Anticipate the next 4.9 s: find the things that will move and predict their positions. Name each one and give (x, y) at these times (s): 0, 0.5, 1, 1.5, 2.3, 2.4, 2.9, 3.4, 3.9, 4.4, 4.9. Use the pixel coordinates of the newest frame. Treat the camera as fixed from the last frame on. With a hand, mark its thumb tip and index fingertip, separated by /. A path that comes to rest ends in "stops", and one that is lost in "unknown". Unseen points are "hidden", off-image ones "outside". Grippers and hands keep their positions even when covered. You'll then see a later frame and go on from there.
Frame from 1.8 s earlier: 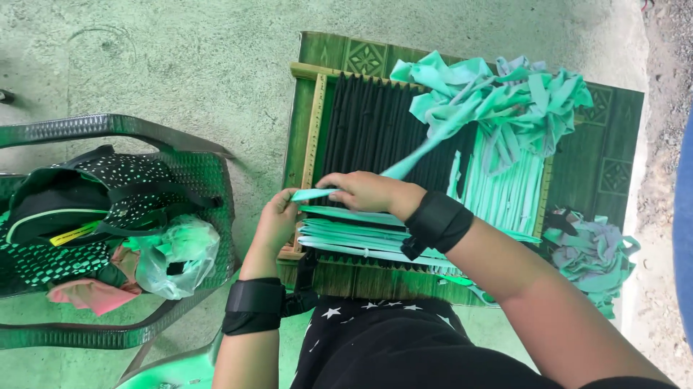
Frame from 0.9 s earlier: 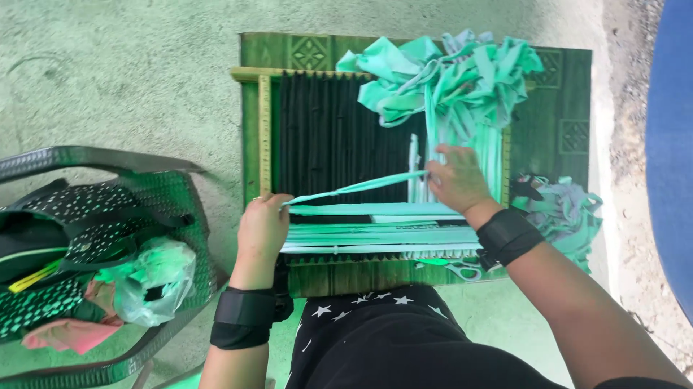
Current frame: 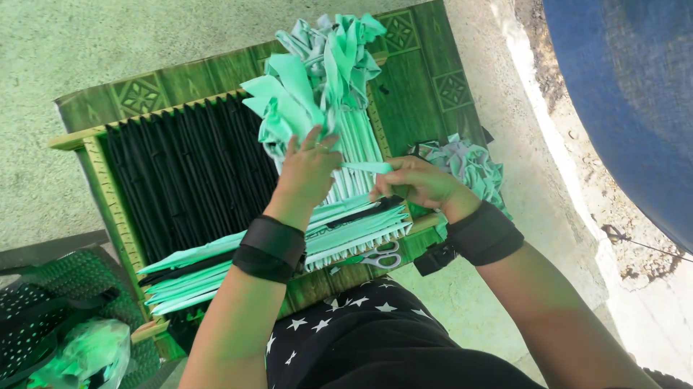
long mint green fabric strip, bunched up: (295, 106) (216, 134) (206, 150) (198, 204) (264, 91) (261, 112) (223, 131) (246, 132) (236, 124) (270, 114) (269, 117)
left hand: (328, 176)/(336, 167) (195, 203)/(180, 191) (206, 222)/(201, 200) (177, 250)/(151, 229) (172, 232)/(167, 228) (140, 248)/(147, 243) (142, 272)/(143, 258) (155, 272)/(154, 263) (147, 273)/(147, 265) (263, 216)/(267, 205) (291, 218)/(285, 202)
right hand: (382, 176)/(378, 186) (399, 182)/(403, 186) (372, 162)/(373, 158) (219, 204)/(197, 193) (312, 54)/(317, 33) (326, 76)/(322, 47) (154, 238)/(99, 224) (182, 257)/(188, 252) (261, 223)/(253, 221) (365, 166)/(366, 160) (388, 162)/(384, 150)

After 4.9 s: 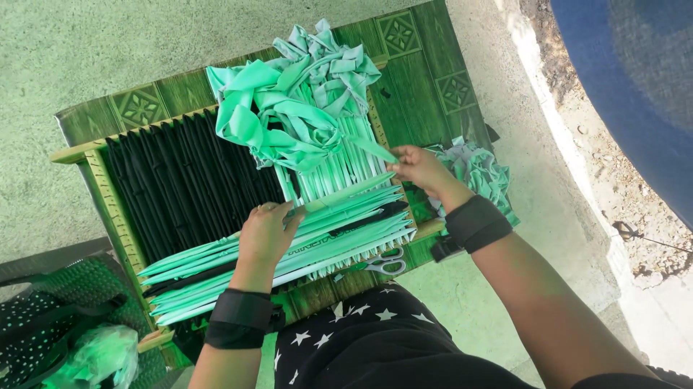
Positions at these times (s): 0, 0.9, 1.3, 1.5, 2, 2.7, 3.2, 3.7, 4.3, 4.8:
long mint green fabric strip, bunched up: (273, 117) (249, 108) (205, 172) (202, 176) (260, 117) (264, 144) (257, 149) (333, 103) (293, 117) (293, 116)
left hand: (296, 220)/(290, 203) (253, 175)/(253, 162) (190, 239)/(178, 252) (193, 253)/(181, 241) (171, 250)/(176, 249) (151, 274)/(150, 269) (142, 268)/(140, 263) (205, 241)/(201, 229) (230, 237)/(212, 210) (229, 236)/(225, 216)
right hand: (394, 161)/(390, 149) (390, 166)/(387, 161) (301, 189)/(290, 181) (237, 202)/(217, 187) (304, 94)/(307, 80) (180, 250)/(145, 233) (247, 219)/(249, 214) (360, 106)/(365, 96) (379, 155)/(368, 148) (396, 176)/(399, 172)

